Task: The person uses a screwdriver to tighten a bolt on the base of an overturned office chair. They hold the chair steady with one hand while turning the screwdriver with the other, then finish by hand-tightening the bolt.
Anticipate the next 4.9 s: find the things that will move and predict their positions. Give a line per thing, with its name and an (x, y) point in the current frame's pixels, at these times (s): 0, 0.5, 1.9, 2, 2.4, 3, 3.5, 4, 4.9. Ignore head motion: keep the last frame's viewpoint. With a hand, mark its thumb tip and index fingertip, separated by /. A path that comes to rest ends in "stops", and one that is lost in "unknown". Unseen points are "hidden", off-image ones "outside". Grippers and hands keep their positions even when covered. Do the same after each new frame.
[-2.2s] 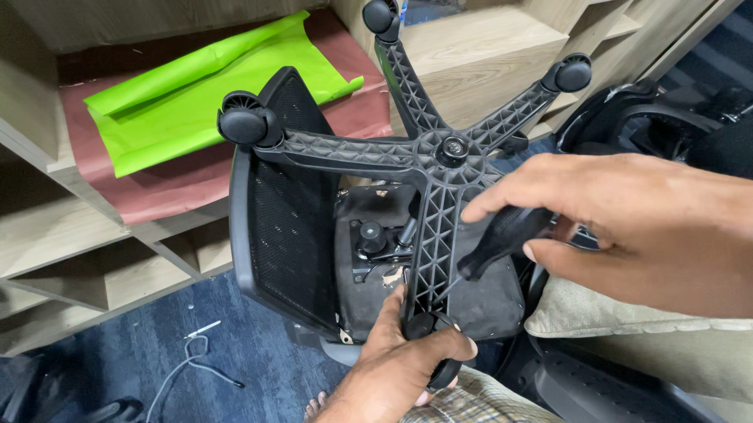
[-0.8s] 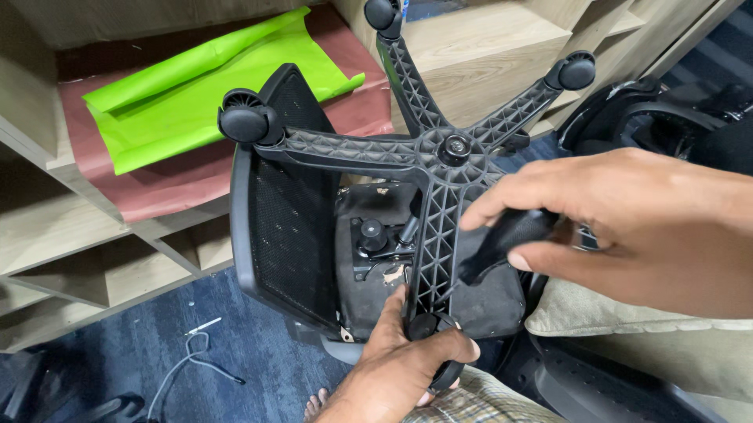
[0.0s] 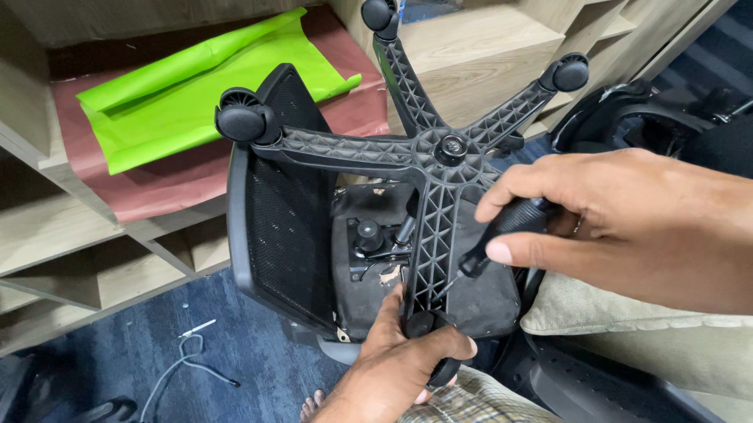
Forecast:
black-handled screwdriver: (492, 244) (494, 249) (507, 257) (508, 254) (520, 202) (497, 220) (513, 224) (476, 225) (488, 211)
left hand: (467, 341)/(394, 302) (468, 340)/(392, 302) (468, 341)/(394, 303) (469, 341)/(395, 301) (471, 343)/(408, 283) (466, 347)/(400, 296) (469, 343)/(401, 295) (466, 342)/(401, 286) (476, 324)/(438, 270)
right hand: (508, 244)/(501, 223) (512, 245)/(492, 229) (512, 246)/(504, 217) (524, 252)/(514, 232) (522, 191)/(518, 178) (505, 213)/(500, 194) (521, 213)/(518, 197) (460, 242)/(454, 186) (476, 198)/(464, 149)

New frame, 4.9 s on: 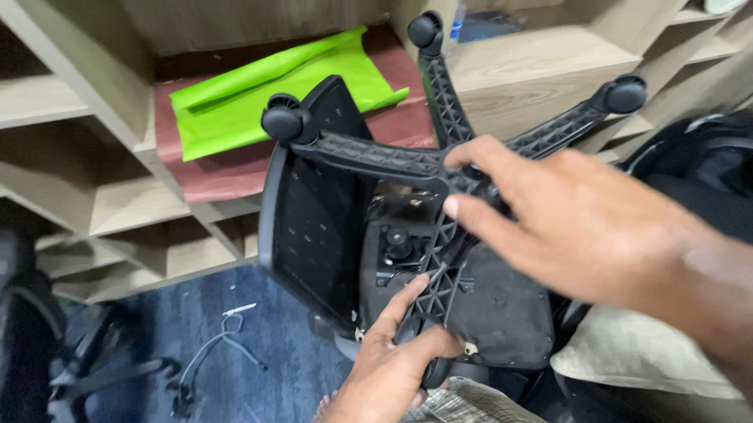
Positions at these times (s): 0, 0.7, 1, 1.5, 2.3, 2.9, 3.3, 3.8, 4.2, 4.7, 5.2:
black-handled screwdriver: (473, 229) (461, 238) (461, 235) (414, 234) (452, 238) (452, 246) (473, 233) (498, 242) (541, 240) (527, 256) (556, 269)
left hand: (453, 342)/(433, 285) (462, 329)/(435, 286) (448, 339)/(410, 301) (438, 356)/(419, 298) (436, 370)/(401, 302) (443, 367)/(418, 299) (455, 344)/(422, 297) (462, 337)/(415, 301) (464, 347)/(417, 298) (464, 355)/(412, 305) (463, 365)/(416, 304)
right hand: (459, 214)/(460, 166) (452, 233)/(446, 210) (468, 231)/(460, 202) (405, 235)/(402, 188) (463, 244)/(453, 214) (456, 262)/(435, 219) (478, 242)/(464, 198) (481, 243)/(476, 200) (552, 255)/(542, 220) (530, 275)/(523, 240) (547, 276)/(543, 243)

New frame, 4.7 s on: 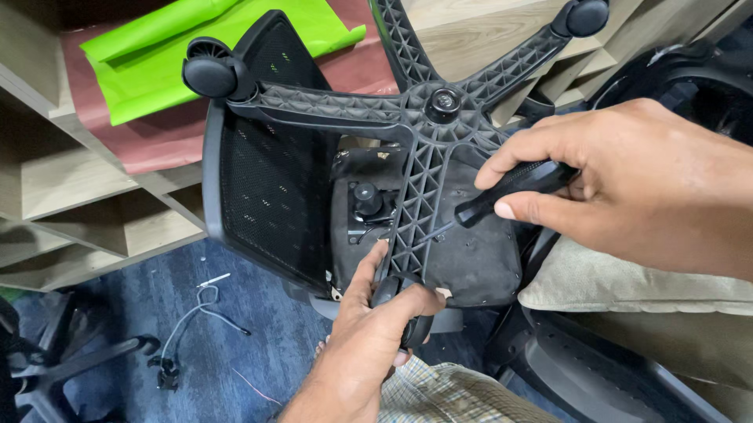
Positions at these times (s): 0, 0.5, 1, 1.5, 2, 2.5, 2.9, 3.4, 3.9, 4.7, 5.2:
black-handled screwdriver: (494, 197) (523, 208) (465, 205) (468, 201) (461, 224) (436, 193) (426, 188) (476, 196) (487, 211) (485, 204) (465, 197)
left hand: (436, 303)/(384, 259) (436, 313)/(388, 258) (424, 322)/(377, 272) (428, 304)/(386, 269) (430, 313)/(381, 265) (423, 337)/(395, 253) (425, 332)/(397, 252) (439, 294)/(408, 249) (442, 283)/(399, 249) (436, 298)/(398, 258) (430, 344)/(444, 318)
right hand: (498, 216)/(489, 181) (515, 215)/(510, 182) (460, 219)/(435, 171) (440, 202)/(431, 135) (444, 194)/(437, 139) (389, 175)/(409, 154) (390, 157)/(394, 123) (431, 191)/(428, 144) (474, 212)/(442, 166) (439, 214)/(439, 136) (443, 198)/(427, 132)

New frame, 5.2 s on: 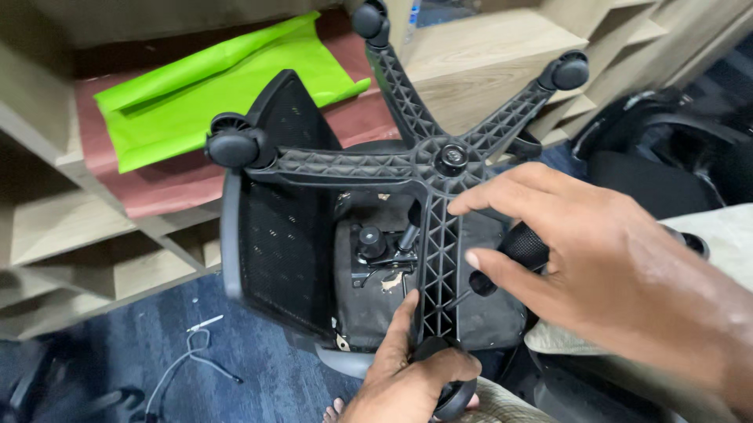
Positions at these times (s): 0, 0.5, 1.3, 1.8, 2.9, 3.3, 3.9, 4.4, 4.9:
black-handled screwdriver: (500, 266) (501, 273) (514, 288) (515, 260) (543, 255) (574, 230) (510, 238) (489, 248) (483, 255)
left hand: (455, 397)/(469, 370) (470, 363)/(407, 301) (466, 366)/(408, 311) (472, 348)/(433, 300) (475, 330)/(422, 289) (471, 349)/(409, 303) (478, 344)/(405, 285) (479, 353)/(420, 281) (477, 365)/(419, 305)
right hand: (479, 265)/(461, 204) (502, 220)/(512, 208) (519, 252)/(533, 262) (516, 262)/(505, 228) (557, 273)/(531, 232) (596, 233)/(591, 201) (507, 247)/(498, 214) (486, 257)/(489, 223) (493, 253)/(466, 219)

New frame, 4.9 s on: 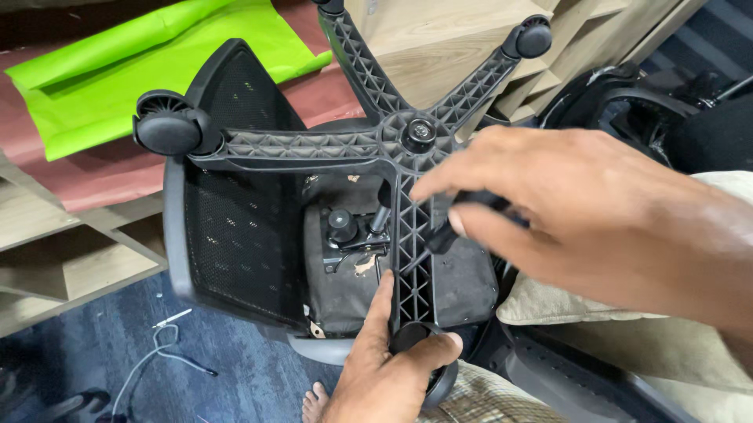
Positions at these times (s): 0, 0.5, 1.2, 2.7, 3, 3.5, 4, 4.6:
black-handled screwdriver: (453, 228) (434, 205) (438, 203) (484, 231) (547, 199) (517, 224) (459, 226) (489, 222)
left hand: (450, 341)/(392, 285) (451, 331)/(383, 275) (446, 337)/(389, 286) (454, 324)/(394, 275) (451, 329)/(390, 283) (443, 323)/(389, 282) (443, 334)/(384, 283) (448, 340)/(380, 280)
right hand: (463, 225)/(434, 190) (443, 226)/(408, 169) (420, 215)/(396, 191) (503, 244)/(501, 211) (555, 211)/(532, 185) (531, 244)/(506, 214) (477, 240)/(431, 181) (504, 210)/(493, 159)

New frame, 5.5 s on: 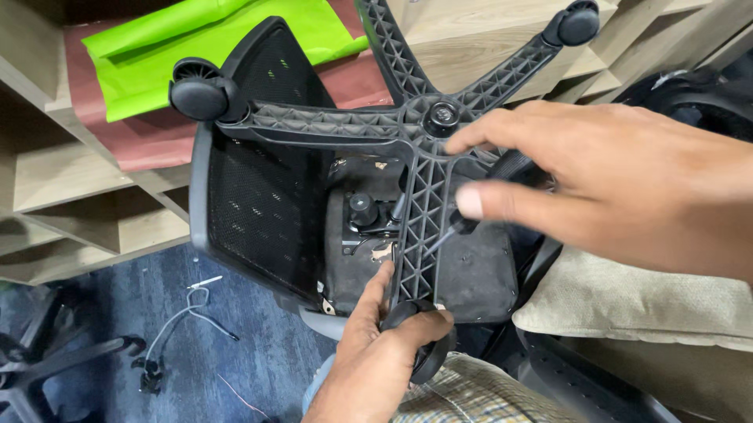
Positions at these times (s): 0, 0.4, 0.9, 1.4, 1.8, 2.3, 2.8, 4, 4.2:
black-handled screwdriver: (485, 197) (481, 193) (490, 209) (503, 212) (488, 198) (494, 190) (492, 211) (484, 199) (480, 196)
left hand: (443, 320)/(402, 268) (447, 310)/(392, 278) (445, 310)/(400, 264) (447, 306)/(402, 261) (450, 310)/(405, 258) (454, 299)/(406, 257) (446, 314)/(403, 249) (463, 318)/(411, 248) (454, 323)/(404, 250)
right hand: (466, 202)/(450, 141) (474, 184)/(454, 117) (476, 200)/(457, 159) (471, 232)/(449, 137) (500, 204)/(458, 165) (493, 196)/(477, 147) (501, 201)/(476, 156) (488, 212)/(478, 180) (480, 177)/(483, 142)

